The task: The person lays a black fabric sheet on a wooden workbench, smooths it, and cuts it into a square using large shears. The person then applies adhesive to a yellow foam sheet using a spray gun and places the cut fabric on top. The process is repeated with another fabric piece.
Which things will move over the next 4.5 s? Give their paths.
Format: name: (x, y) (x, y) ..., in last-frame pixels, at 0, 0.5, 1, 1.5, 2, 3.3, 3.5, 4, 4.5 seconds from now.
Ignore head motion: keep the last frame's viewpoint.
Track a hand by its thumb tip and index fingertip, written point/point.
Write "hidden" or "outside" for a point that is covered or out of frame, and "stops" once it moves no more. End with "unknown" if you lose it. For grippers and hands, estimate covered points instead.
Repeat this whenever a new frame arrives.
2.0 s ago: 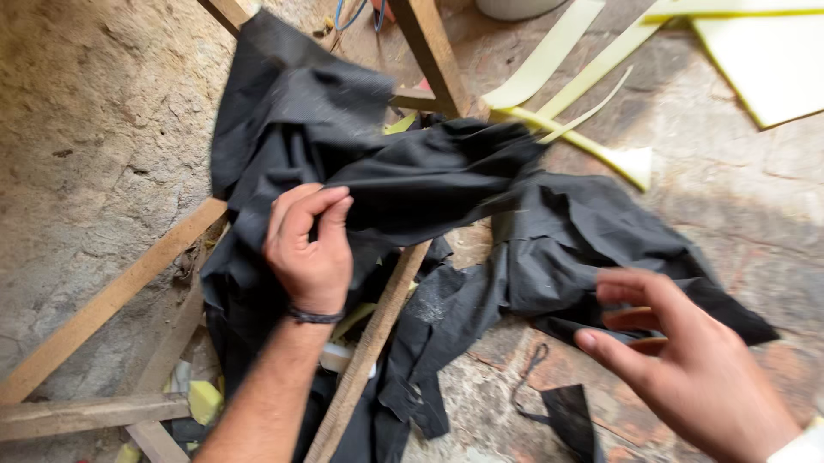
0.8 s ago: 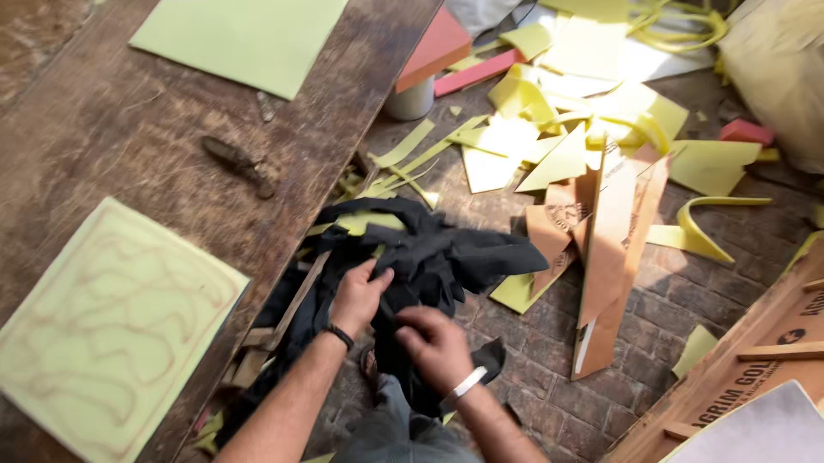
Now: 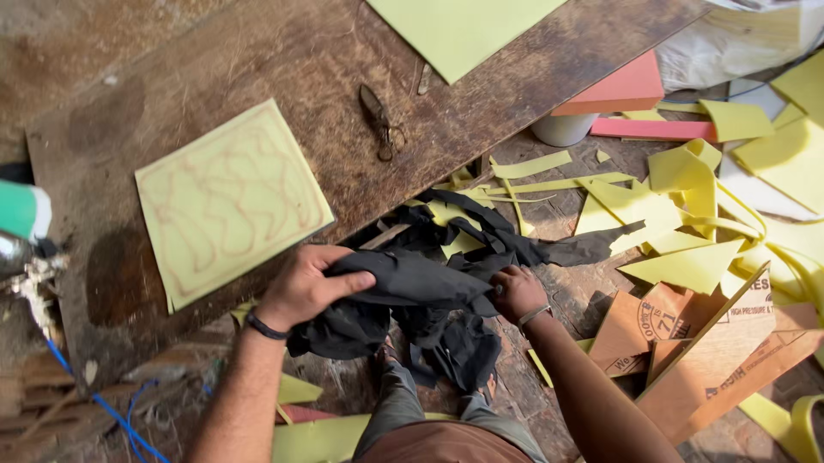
black fabric sheet: (406, 286) (354, 268) (245, 365) (346, 327) (249, 324) (136, 365) (189, 305) (201, 277) (215, 179)
left hand: (370, 282)/(373, 274) (199, 320)/(195, 297) (82, 431)/(32, 439) (310, 298)/(332, 286) (145, 357)/(139, 312) outside (2, 454)/(20, 425) (36, 368)/(44, 354) (70, 221)/(58, 218)
right hand: (491, 296)/(490, 285) (483, 224)/(480, 198) (484, 222)/(481, 220) (310, 315)/(297, 285) (405, 346)/(397, 322) (309, 246)/(305, 219) (335, 200)/(330, 182) (357, 155)/(350, 154) (325, 68)/(323, 62)

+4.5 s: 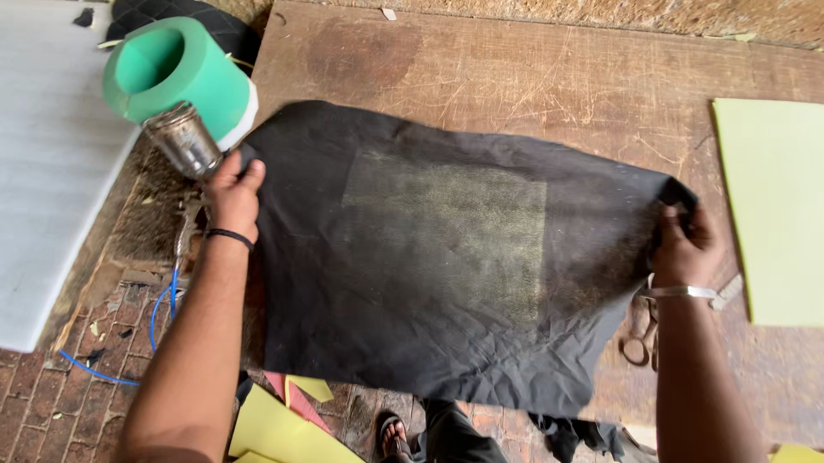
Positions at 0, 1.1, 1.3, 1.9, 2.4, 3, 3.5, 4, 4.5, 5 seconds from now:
black fabric sheet: (451, 251) (447, 248) (447, 248) (446, 259) (446, 256) (445, 267) (445, 267) (445, 267) (445, 267) (447, 281)
left hand: (262, 166)/(250, 151) (395, 183)/(396, 167) (359, 168)/(364, 153) (352, 136)/(351, 134) (352, 135)/(348, 123) (395, 181)/(384, 148) (396, 231)/(385, 194) (395, 286)/(384, 246) (381, 326)/(370, 283) (526, 355)/(534, 323)
right hand: (667, 207)/(671, 199) (438, 239)/(443, 224) (503, 217)/(503, 208) (566, 181)/(566, 179) (573, 172)/(578, 157) (497, 181)/(535, 164) (511, 223)/(551, 209) (501, 284)/(547, 273) (568, 393)/(619, 386) (579, 383)/(579, 387)

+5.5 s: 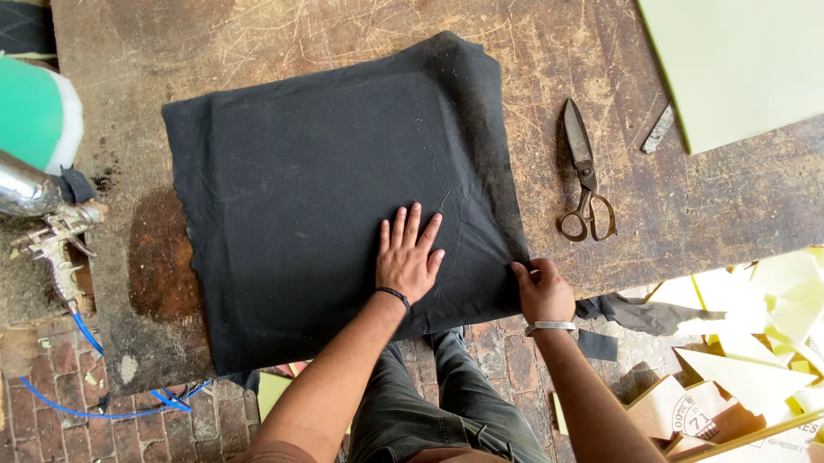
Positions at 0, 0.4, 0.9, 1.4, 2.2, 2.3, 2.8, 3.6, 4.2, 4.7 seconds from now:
black fabric sheet: (348, 206) (339, 207) (339, 207) (339, 207) (339, 207) (339, 207) (339, 207) (326, 223) (332, 212) (336, 211)
large metal shears: (585, 174) (585, 174) (585, 174) (585, 174) (585, 174) (585, 174) (585, 174) (568, 288) (543, 277) (517, 268)
left hand: (443, 254)/(436, 216) (419, 302)/(409, 265) (260, 317)/(218, 301) (285, 192)/(268, 154) (276, 116)/(256, 84) (277, 115)/(257, 83) (396, 271)/(365, 234) (494, 318)/(464, 307) (504, 306)/(480, 310) (495, 302)/(490, 308)
right hand: (514, 268)/(529, 273) (386, 297)/(386, 264) (394, 301)/(423, 255) (297, 206)/(311, 167) (397, 155)/(441, 127) (413, 199)/(458, 172) (541, 245)/(567, 213) (612, 320)/(620, 318) (580, 295)/(593, 283) (559, 283)/(567, 275)

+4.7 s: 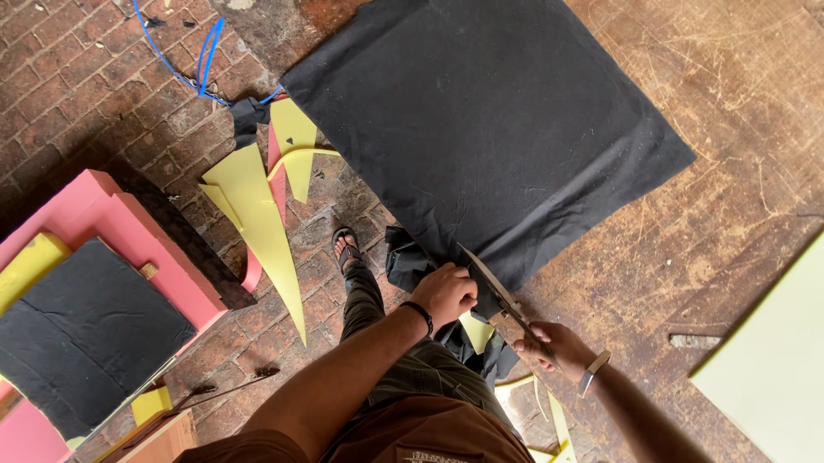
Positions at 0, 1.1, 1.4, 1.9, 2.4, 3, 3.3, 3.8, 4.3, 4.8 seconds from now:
black fabric sheet: (483, 129) (501, 112) (504, 114) (480, 108) (480, 108) (480, 108) (460, 92) (473, 97) (465, 93) (464, 63)
large metal shears: (509, 306) (372, 142) (337, 101) (430, 222) (436, 262) (425, 249) (385, 232) (326, 134) (376, 215) (432, 239)
black fabric strip: hidden hidden hidden (310, 116) (359, 217) (339, 183) (329, 171) (320, 153) (325, 169) hidden
left hand: (473, 301)/(466, 300) (476, 314)/(475, 314) (475, 311)/(479, 310) (362, 162)/(358, 139) (317, 120)/(295, 95) (278, 100)/(260, 82) (279, 82)/(272, 77) (285, 90)/(284, 88) (334, 100)/(310, 89) (314, 89)/(311, 83)
right hand: (518, 345)/(524, 350) (370, 169)/(392, 187) (338, 136)/(360, 153) (421, 255)/(429, 270) (431, 298)/(440, 317) (417, 282)/(427, 299) (379, 271)/(391, 287) (319, 162)/(335, 183) (368, 245)/(377, 264) (422, 268)/(424, 282)

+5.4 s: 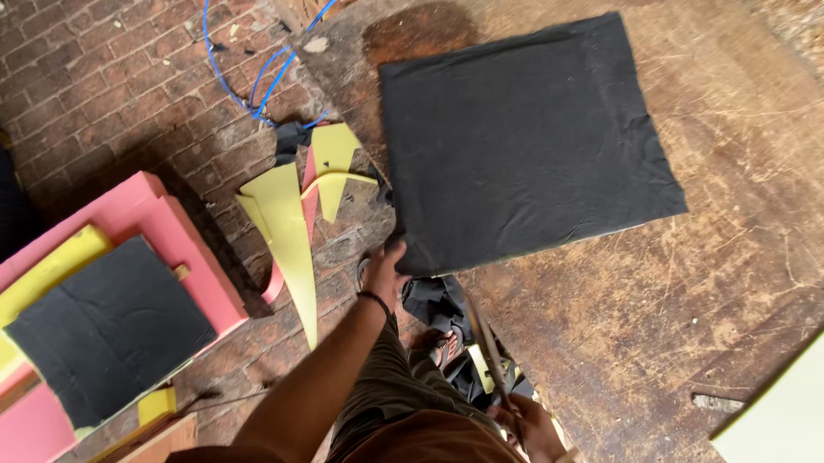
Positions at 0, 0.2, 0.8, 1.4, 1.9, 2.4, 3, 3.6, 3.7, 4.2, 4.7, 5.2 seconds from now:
black fabric sheet: (521, 148) (531, 167) (515, 183) (514, 189) (522, 200) (530, 209) (478, 195) (445, 168) (455, 176) (463, 190) (456, 186) (445, 171)
large metal shears: (492, 360) (469, 367) (478, 384) (457, 341) (414, 252) (422, 263) (445, 346) (493, 375) (490, 387) (465, 342) (448, 311) (435, 295)
black fabric strip: hidden hidden hidden hidden (418, 304) (391, 259) hidden hidden hidden hidden hidden hidden
left hand: (400, 243)/(399, 238) (439, 266)/(441, 261) (422, 306)/(418, 300) (432, 324)/(427, 318) (438, 385)/(435, 349) (392, 298)/(372, 279) (360, 220)/(359, 212) (435, 289)/(420, 278) (426, 297)/(416, 289) (426, 316)/(424, 321) (441, 330)/(425, 333) (417, 322)/(404, 312)
right hand: (490, 405)/(496, 415) (469, 413)/(477, 422) (484, 435)/(487, 427) (454, 376)/(461, 394) (410, 277)/(428, 297) (424, 300)/(429, 311) (442, 366)/(450, 381) (505, 424)/(512, 431) (506, 431)/(508, 433) (479, 389)/(480, 389) (460, 337)/(466, 345) (451, 337)/(458, 346)

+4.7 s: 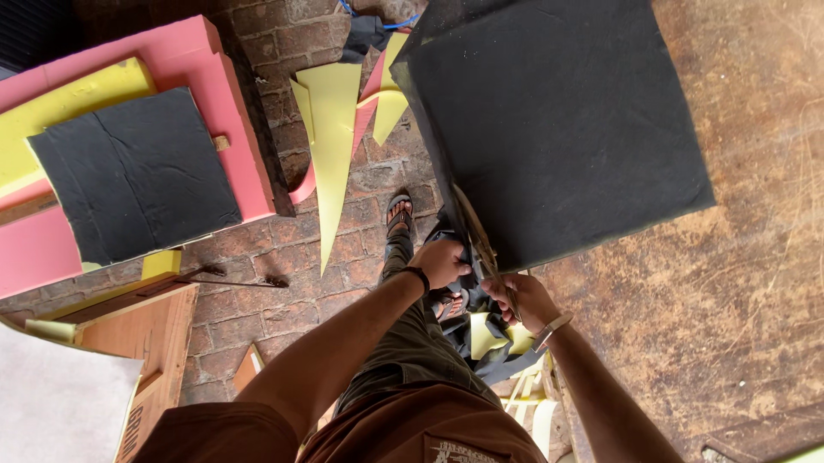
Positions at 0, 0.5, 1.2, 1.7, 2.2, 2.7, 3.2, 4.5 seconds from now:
black fabric sheet: (554, 122) (551, 98) (545, 77) (544, 81) (539, 58) (551, 59) (542, 67) (561, 94)
large metal shears: (485, 253) (478, 233) (473, 200) (451, 143) (415, 75) (418, 69) (459, 210) (469, 303)
black fabric strip: hidden hidden hidden hidden (447, 180) (412, 134) hidden hidden
left hand: (470, 269)/(453, 266) (450, 252)/(440, 238) (450, 190)/(448, 188) (458, 209)/(445, 208) (456, 223)/(449, 217) (405, 202)/(403, 202) (430, 34)/(429, 49) (422, 188)/(424, 190)
right hand: (488, 282)/(490, 292) (479, 279)/(481, 290) (472, 232)/(488, 252) (448, 171)/(460, 189) (409, 95)/(428, 117) (415, 102)/(426, 123) (452, 242)/(462, 267) (457, 345)/(464, 357)

